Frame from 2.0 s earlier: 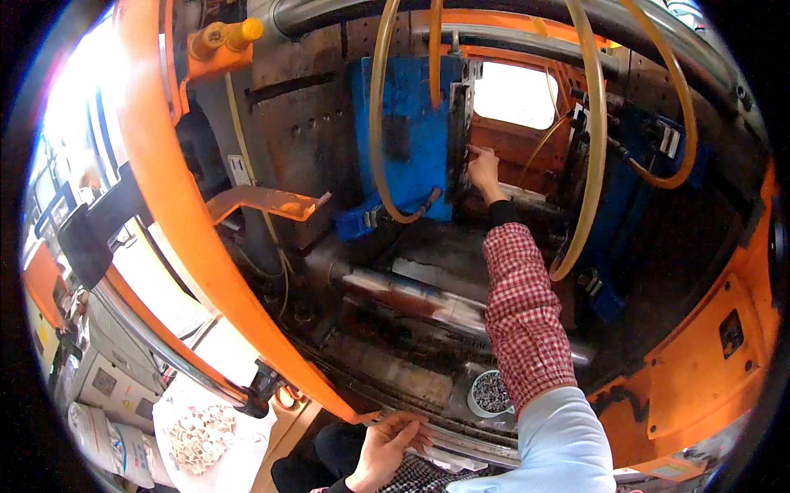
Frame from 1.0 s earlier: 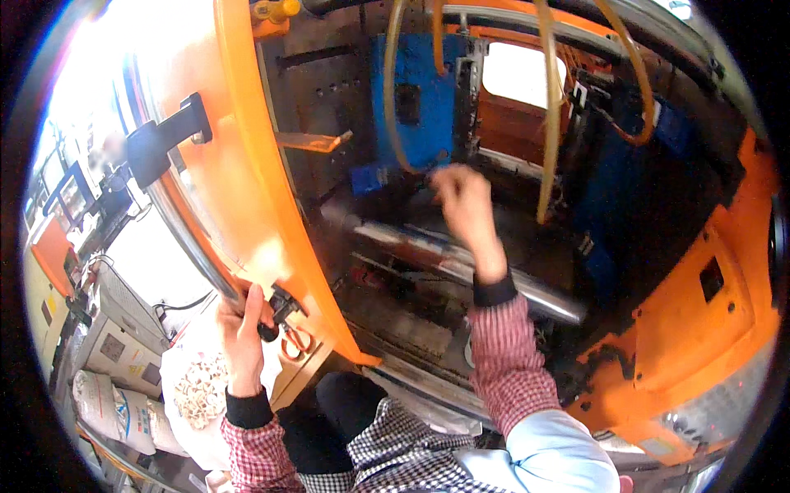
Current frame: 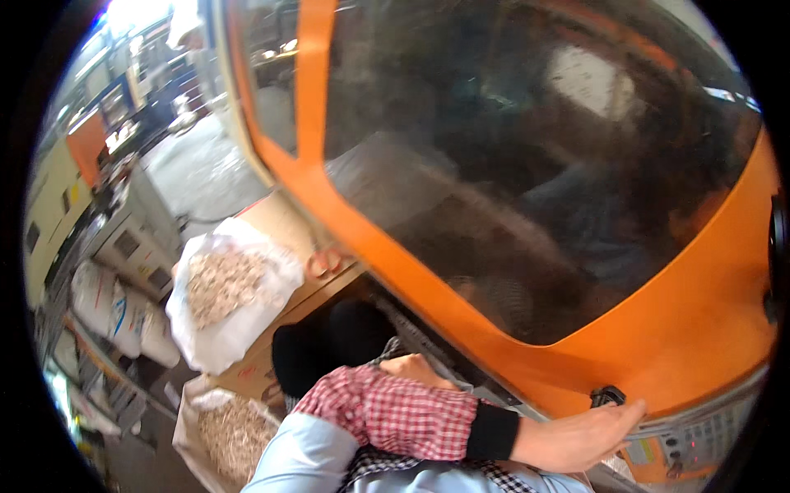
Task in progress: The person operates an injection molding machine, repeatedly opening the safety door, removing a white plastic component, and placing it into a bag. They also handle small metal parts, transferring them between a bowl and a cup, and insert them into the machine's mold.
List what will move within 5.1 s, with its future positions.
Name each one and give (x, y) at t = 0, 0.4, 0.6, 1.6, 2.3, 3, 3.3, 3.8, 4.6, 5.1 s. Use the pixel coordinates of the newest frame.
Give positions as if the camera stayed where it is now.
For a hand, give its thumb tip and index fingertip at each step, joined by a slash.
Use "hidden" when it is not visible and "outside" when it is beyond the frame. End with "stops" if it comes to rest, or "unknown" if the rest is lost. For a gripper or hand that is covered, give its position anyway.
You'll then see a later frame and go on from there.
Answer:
orange sliding safety door: (518, 203) (384, 205) stops
white plastic runner with discs: (262, 298) (262, 298) (262, 298) (270, 376) (271, 383) (265, 386) (264, 385) (279, 389) (290, 376) (261, 393)
white plastic disc with stem: hidden (272, 304) (272, 304) (302, 375) (304, 382) hidden hidden hidden hidden hidden
white plastic disc with stem: hidden hidden hidden (262, 376) (266, 383) (262, 384) (265, 386) (278, 379) hidden hidden
white plastic disc with stem: hidden hidden hidden (208, 370) (218, 376) (207, 377) (209, 369) (248, 399) (249, 357) (259, 377)
white plastic disc with stem: hidden hidden hidden (232, 373) (236, 379) (233, 384) (230, 380) (245, 378) (268, 373) (256, 387)
left hand: (623, 446)/(637, 418) (638, 466)/(665, 408) (582, 419)/(599, 353) (259, 382)/(263, 377) (262, 389)/(266, 384) (255, 387)/(254, 384) (258, 388)/(261, 384) (260, 391)/(261, 390) (272, 386)/(270, 377) (248, 392)/(254, 387)
right hand: (367, 396)/(383, 390) (348, 362)/(365, 358) (295, 327)/(300, 319) (286, 364)/(271, 357) (289, 380)/(287, 373) (256, 381)/(248, 378) (265, 378)/(251, 372) (271, 372)/(267, 378) (242, 352)/(229, 349) (266, 383)/(252, 371)

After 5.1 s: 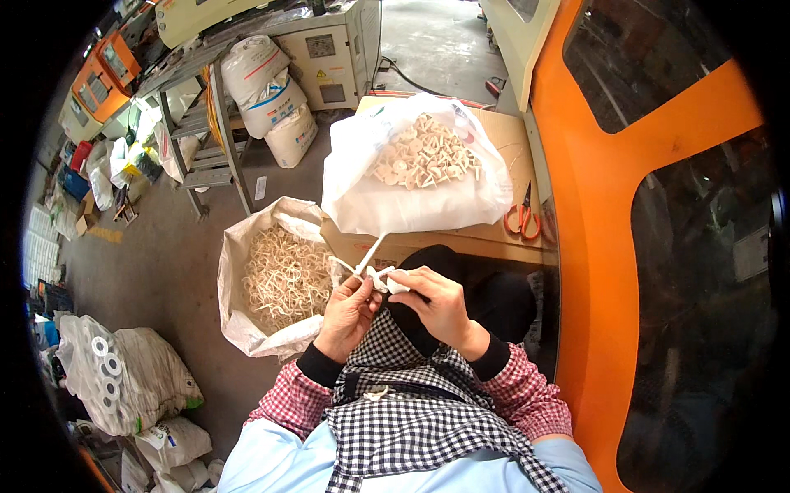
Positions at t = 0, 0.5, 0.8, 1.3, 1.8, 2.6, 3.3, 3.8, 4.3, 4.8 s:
white plastic runner with discs: (363, 274) (362, 272) (365, 270) (379, 282) (410, 325) (379, 285) (421, 325) (403, 326) (325, 341) hidden
white plastic disc with stem: (397, 283) (405, 284) (408, 283) (406, 293) (402, 262) hidden hidden hidden hidden hidden
white plastic disc with stem: (375, 279) (374, 275) (378, 274) (389, 287) (410, 309) (396, 299) (414, 304) (393, 294) hidden hidden
left hand: (364, 277)/(373, 277) (365, 276)/(370, 277) (368, 276)/(372, 277) (375, 284)/(383, 287) (399, 324)/(404, 311) (388, 294)/(391, 294) (401, 324)/(410, 309) (391, 335)/(396, 316) (326, 335)/(326, 338) (313, 297)/(304, 306)
right hand: (399, 294)/(397, 273) (404, 303)/(405, 273) (406, 306)/(407, 281) (422, 307)/(403, 288) (411, 256)/(410, 276) (398, 308)/(390, 285) (409, 298)/(403, 302) (393, 281)/(403, 300) (416, 180)/(408, 181) (436, 268)/(429, 268)

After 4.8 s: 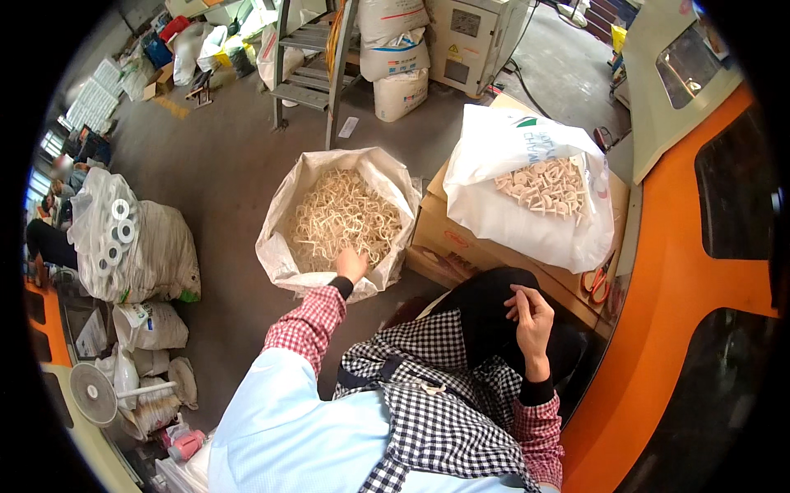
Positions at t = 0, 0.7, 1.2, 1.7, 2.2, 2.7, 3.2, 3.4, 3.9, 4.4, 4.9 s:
orange sliding safety door: (685, 333) (685, 333) hidden (700, 426) (734, 288) (742, 318) stops
bunch of small metal pins: hidden hidden hidden hidden hidden hidden (591, 463) (590, 466) (581, 448) (576, 450) hidden
left hand: (370, 255)/(356, 260) outside outside (610, 488)/(628, 486) (697, 341)/(703, 327) (650, 413)/(671, 394) (603, 448)/(596, 460) (601, 457)/(598, 463) (590, 447)/(590, 452) (585, 452)/(583, 458) (594, 442)/(584, 452)
right hand: (521, 292)/(513, 288) (493, 342)/(497, 333) (489, 378)/(494, 369) (511, 438)/(514, 425) (579, 473)/(589, 472) (584, 474)/(588, 474) (590, 473)/(598, 469) (591, 474)/(608, 470) (580, 480)/(588, 479) (582, 478)/(587, 477) unknown

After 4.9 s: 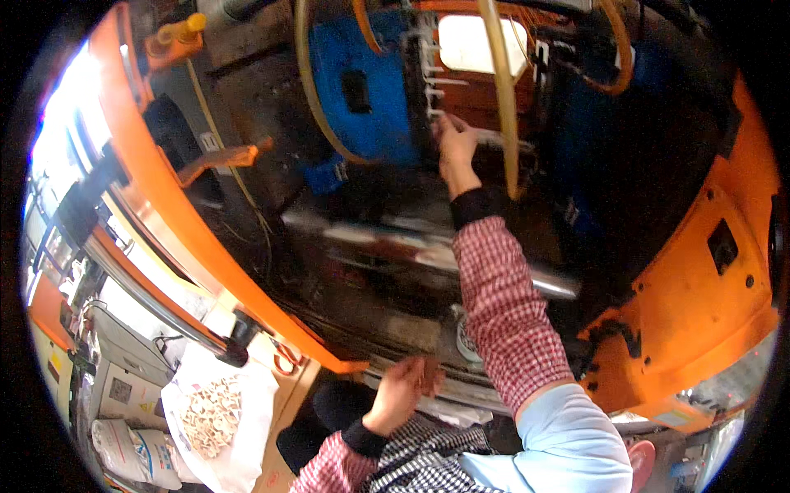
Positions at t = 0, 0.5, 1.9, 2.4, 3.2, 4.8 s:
white plastic runner with discs: (431, 84) (452, 107) (250, 416) stops
bunch of small metal pins: hidden hidden (377, 435) (387, 433) (389, 413) (381, 384)
left hand: (421, 364)/(437, 367) (351, 425)/(365, 420) (376, 421)/(383, 423) (389, 418)/(394, 423) (393, 398)/(401, 401) (383, 363)/(396, 369)
right hand: (442, 117)/(439, 115) (472, 85)/(474, 89) (499, 327)/(495, 317) (498, 332)/(497, 322) (469, 256)/(468, 252) (430, 118)/(441, 109)

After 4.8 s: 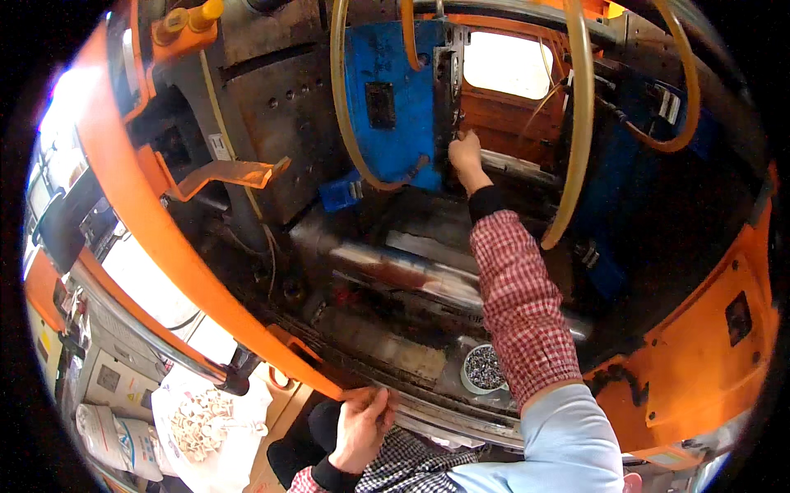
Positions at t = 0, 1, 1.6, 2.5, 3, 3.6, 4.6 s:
bunch of small metal pins: (380, 413) (387, 342) (397, 390) (381, 346) (381, 356) (392, 383) (379, 353)
left hand: (384, 392)/(396, 399) (376, 316)/(398, 318) (394, 373)/(409, 365) (369, 331)/(390, 345) (367, 335)/(389, 331) (391, 369)/(404, 359) (372, 340)/(396, 346)
right hand: (450, 139)/(461, 129) (444, 157)/(442, 154) (452, 113)/(456, 115) (389, 337)/(386, 324) (413, 170)/(411, 171) (455, 90)/(458, 90) (391, 354)/(385, 340)

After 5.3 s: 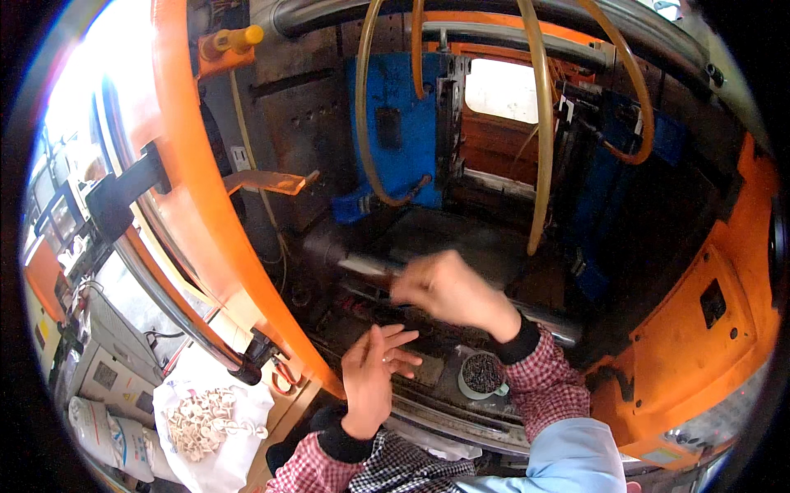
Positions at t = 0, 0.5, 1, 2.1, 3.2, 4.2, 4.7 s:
orange sliding safety door: (185, 228) (185, 228) (185, 228) (186, 209) (424, 335) (317, 311) (317, 311)
white plastic runner with discs: (242, 428) hidden hidden hidden hidden (245, 487) outside
left hand: (377, 328)/(396, 326) (225, 355)/(177, 341) (238, 349)/(195, 333) (278, 357)/(272, 352) outside/(641, 485) outside/(267, 485) outside
right hand: (403, 295)/(402, 292) (470, 98)/(475, 98) (464, 95)/(469, 94) (339, 461)/(343, 456) (360, 474)/(361, 470) (250, 450)/(249, 457) outside

